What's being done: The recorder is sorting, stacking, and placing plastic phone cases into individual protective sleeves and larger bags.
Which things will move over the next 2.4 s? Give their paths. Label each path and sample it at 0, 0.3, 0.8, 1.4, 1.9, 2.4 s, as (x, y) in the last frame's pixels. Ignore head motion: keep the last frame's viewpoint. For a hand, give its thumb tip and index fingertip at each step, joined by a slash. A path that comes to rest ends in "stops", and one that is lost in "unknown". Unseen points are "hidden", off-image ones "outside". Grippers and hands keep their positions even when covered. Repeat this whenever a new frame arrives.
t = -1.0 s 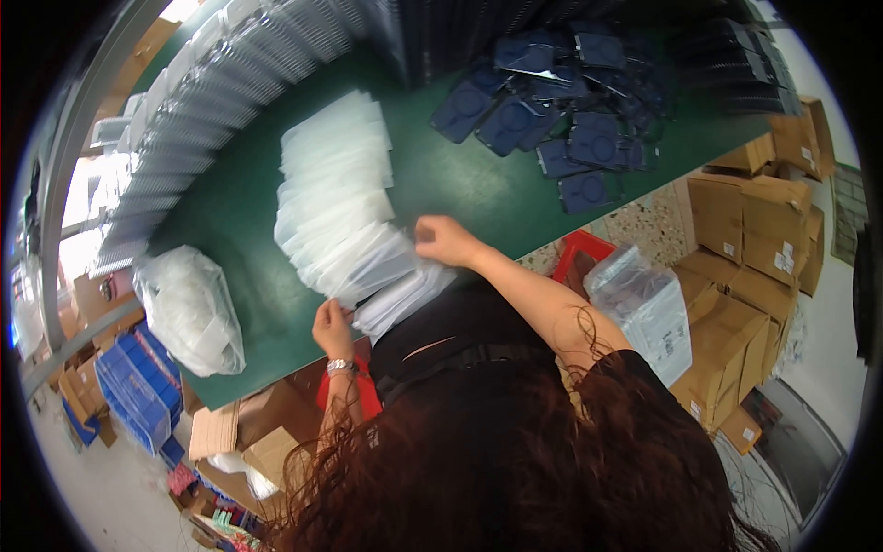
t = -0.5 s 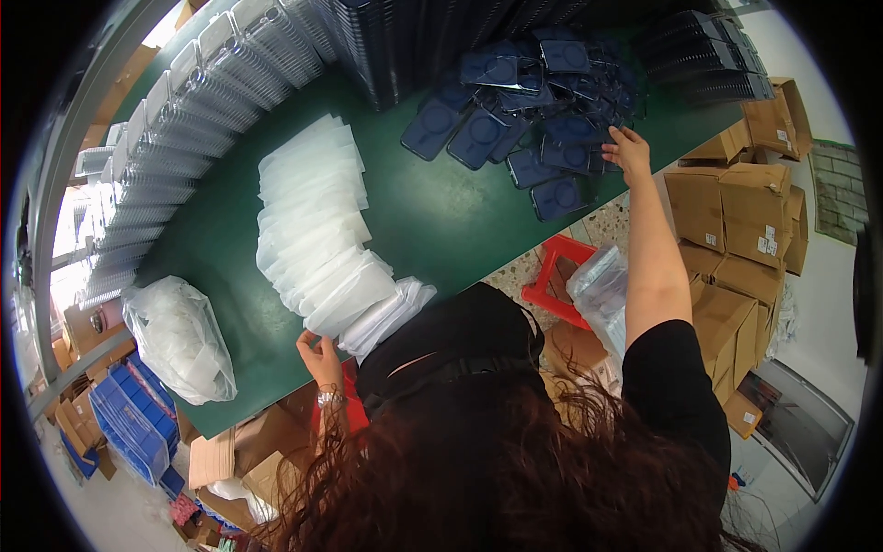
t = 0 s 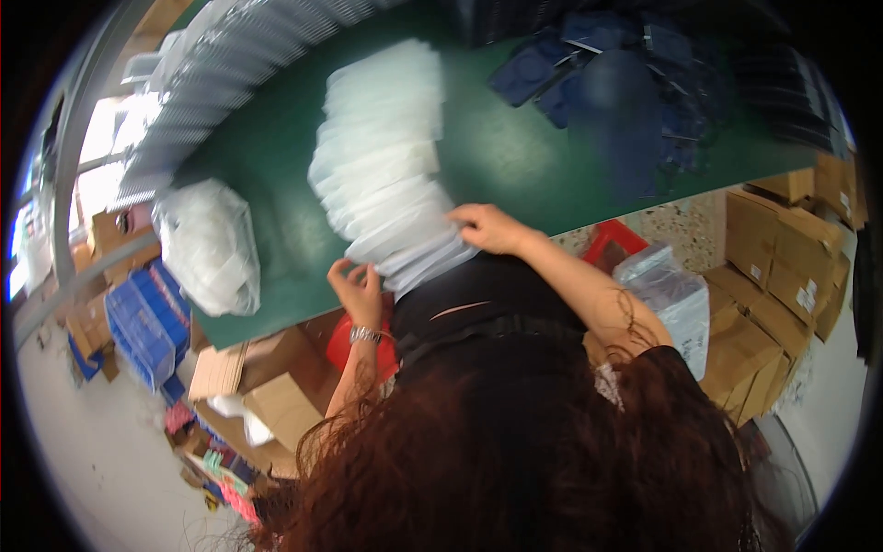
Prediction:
dark blue phone case: hidden hidden (415, 241) (433, 251) hidden hidden
translucent plastic sleeve: hidden hidden (406, 245) (433, 251) hidden hidden
left hand: (371, 269)/(350, 260) (375, 264)/(376, 256) (361, 261)/(364, 264) (380, 269)/(377, 259) stops
right hand: (462, 231)/(448, 216) (454, 225)/(446, 211) (475, 211)/(478, 200) (510, 190)/(508, 183) (447, 237)/(452, 227) (465, 227)/(465, 212)

